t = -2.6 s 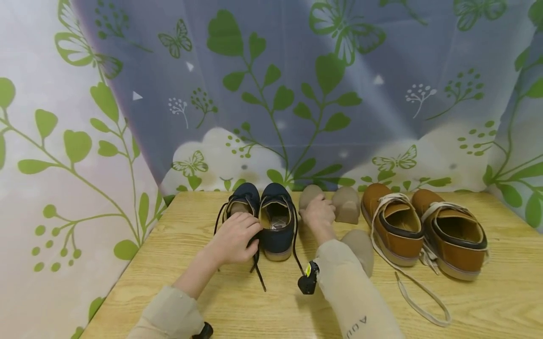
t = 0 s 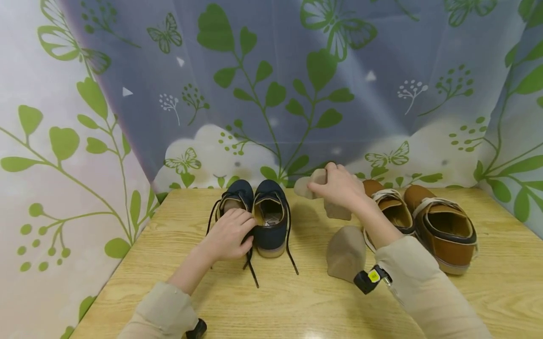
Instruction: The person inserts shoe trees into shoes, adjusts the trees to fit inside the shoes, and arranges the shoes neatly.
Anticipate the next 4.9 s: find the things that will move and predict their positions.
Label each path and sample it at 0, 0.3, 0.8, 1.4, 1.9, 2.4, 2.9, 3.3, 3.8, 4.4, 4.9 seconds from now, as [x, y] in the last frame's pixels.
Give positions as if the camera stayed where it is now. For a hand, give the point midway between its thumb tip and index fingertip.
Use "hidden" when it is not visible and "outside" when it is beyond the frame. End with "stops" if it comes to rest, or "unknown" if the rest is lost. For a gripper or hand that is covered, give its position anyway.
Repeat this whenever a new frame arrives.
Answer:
beige shoe tree: [311, 185] [306, 186] [297, 190] [282, 202] [273, 206] [266, 207] [264, 207] stops
right hand: [316, 177] [313, 176] [306, 182] [289, 193] [280, 196] [274, 195] [271, 195] [270, 195] [268, 196] [266, 201] [264, 203]

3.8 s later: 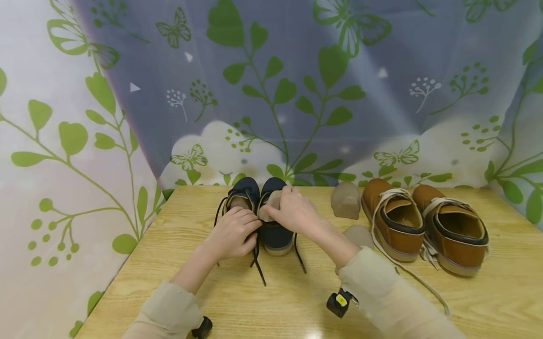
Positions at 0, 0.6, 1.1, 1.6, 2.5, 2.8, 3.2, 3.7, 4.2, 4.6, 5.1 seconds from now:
right hand: [276, 194] [273, 199] [271, 201] [270, 204] stops

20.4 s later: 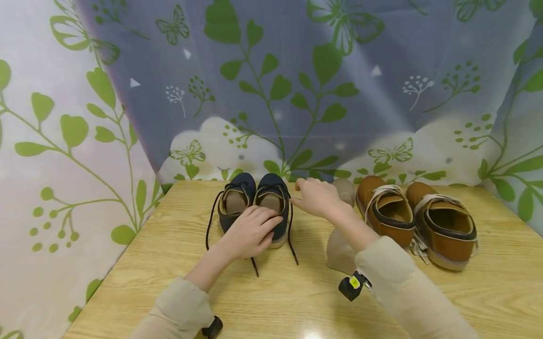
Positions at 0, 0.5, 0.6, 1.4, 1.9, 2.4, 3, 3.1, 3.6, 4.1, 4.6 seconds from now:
left hand: [278, 223] [285, 226] [286, 227] [307, 231] [322, 236] [340, 248] [354, 263] [354, 264] [353, 260] stops
right hand: [293, 194] [309, 205] [313, 210] [354, 231] [388, 223] [402, 226] stops

